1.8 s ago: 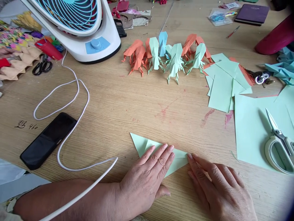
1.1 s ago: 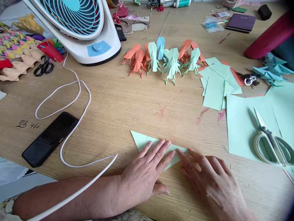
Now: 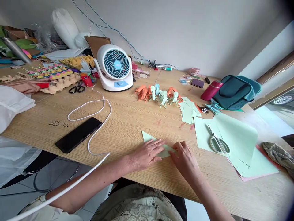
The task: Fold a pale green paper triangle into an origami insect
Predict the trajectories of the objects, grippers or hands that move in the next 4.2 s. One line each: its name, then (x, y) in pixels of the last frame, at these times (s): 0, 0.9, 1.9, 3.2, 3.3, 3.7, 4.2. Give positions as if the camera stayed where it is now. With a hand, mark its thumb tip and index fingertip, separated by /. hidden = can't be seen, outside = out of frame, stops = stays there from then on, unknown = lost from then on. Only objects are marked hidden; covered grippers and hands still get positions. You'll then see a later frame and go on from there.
pale green folded paper triangle: (159, 147) (161, 117) (167, 128) (168, 131) (168, 131) (168, 132) (169, 134)
left hand: (161, 159)/(165, 150) (164, 124)/(162, 121) (170, 127)/(166, 125) (174, 122)/(170, 125) (175, 123)/(170, 125) (176, 122)/(170, 127) (178, 128)/(171, 128)
right hand: (173, 150)/(173, 150) (167, 131)/(170, 136) (166, 134)/(166, 138) (170, 131)/(176, 139) (171, 130)/(175, 138) (172, 129)/(175, 138) (174, 128)/(174, 138)

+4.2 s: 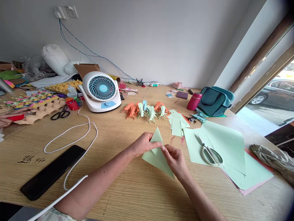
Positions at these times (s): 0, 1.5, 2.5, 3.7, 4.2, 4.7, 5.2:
pale green folded paper triangle: (158, 154) (161, 152) (161, 152) (152, 137) (147, 133) (149, 133) (156, 142)
left hand: (165, 146)/(160, 147) (164, 154)/(163, 149) (163, 144)/(158, 149) (153, 132)/(146, 137) (149, 128)/(145, 131) (149, 128)/(145, 131) (155, 134)/(144, 138)
right hand: (162, 147)/(164, 157) (165, 144)/(167, 154) (166, 143)/(169, 154) (159, 151)/(163, 155) (160, 149)/(160, 155) (165, 146)/(162, 149) (163, 147)/(166, 152)

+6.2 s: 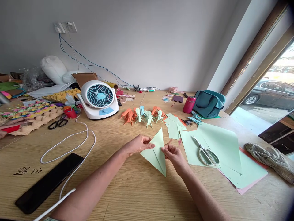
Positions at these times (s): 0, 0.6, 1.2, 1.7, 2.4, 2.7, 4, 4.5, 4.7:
pale green folded paper triangle: (156, 153) (156, 156) (161, 140) (163, 138) (168, 134) (168, 134) (158, 142) (156, 150) (156, 158)
left hand: (157, 146)/(153, 149) (157, 145)/(149, 149) (160, 150)/(157, 151) (158, 148)/(154, 149) (154, 138)/(152, 141) (152, 136)/(150, 138) (152, 135)/(150, 137) (157, 141)/(158, 143) (163, 146)/(165, 150)
right hand: (161, 148)/(164, 153) (162, 147)/(163, 152) (169, 142)/(170, 146) (174, 140)/(178, 147) (176, 140)/(179, 143) (175, 140)/(178, 142) (178, 138)/(171, 138) (164, 146)/(161, 139) (164, 147)/(160, 142)

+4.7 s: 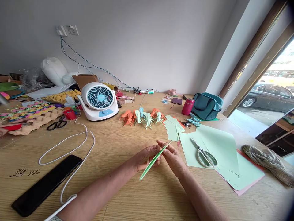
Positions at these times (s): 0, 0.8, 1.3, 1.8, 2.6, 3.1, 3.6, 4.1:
pale green folded paper triangle: (155, 159) (160, 149) (160, 148) (160, 150) (159, 150) (159, 151) (159, 150) (165, 149)
left hand: (162, 147)/(164, 151) (160, 146)/(156, 150) (157, 145)/(157, 151) (154, 146)/(147, 151) (156, 146)/(156, 151) (156, 145)/(158, 147) (157, 144)/(159, 144) (162, 151)/(157, 154)
right hand: (163, 149)/(159, 143) (166, 146)/(164, 143) (165, 147)/(162, 146) (163, 147)/(161, 149) (162, 148)/(160, 146) (163, 148)/(163, 150) (163, 148)/(161, 147) (165, 145)/(165, 143)

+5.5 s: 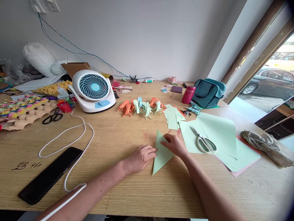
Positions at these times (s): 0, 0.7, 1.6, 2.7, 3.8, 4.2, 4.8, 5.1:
pale green folded paper triangle: (162, 153) (160, 158) (161, 156) (153, 143) (157, 136) (155, 134) (160, 140) (160, 140)
left hand: (150, 157)/(157, 157) (151, 158)/(157, 157) (161, 146)/(161, 149) (151, 138)/(151, 138) (156, 143)/(154, 144) (156, 145)/(152, 148) (160, 151)/(156, 154) (160, 151)/(158, 153)
right hand: (162, 142)/(164, 143) (167, 153)/(156, 149) (170, 150)/(158, 147) (170, 146)/(164, 139) (153, 152)/(155, 159) (152, 154)/(151, 155) (165, 141)/(164, 149) (164, 142)/(166, 151)

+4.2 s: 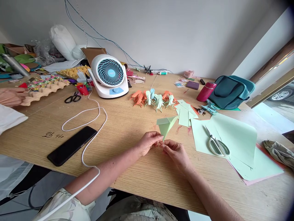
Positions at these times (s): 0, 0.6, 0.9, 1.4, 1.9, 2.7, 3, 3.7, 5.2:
pale green folded paper triangle: (166, 126) (170, 133) (170, 133) (170, 132) (166, 128) (167, 130) (167, 130) (167, 132) (168, 135)
left hand: (166, 137)/(161, 140) (169, 143)/(164, 145) (169, 144)/(166, 145) (170, 144)/(165, 146) (167, 139)/(164, 142) (167, 140)/(162, 140) (167, 139)/(160, 141) (165, 137)/(158, 138) (164, 135)/(158, 137)
right hand: (161, 144)/(159, 145) (176, 134)/(173, 142) (174, 135)/(174, 144) (175, 135)/(174, 144) (164, 143)/(166, 146) (163, 143)/(168, 149) stops

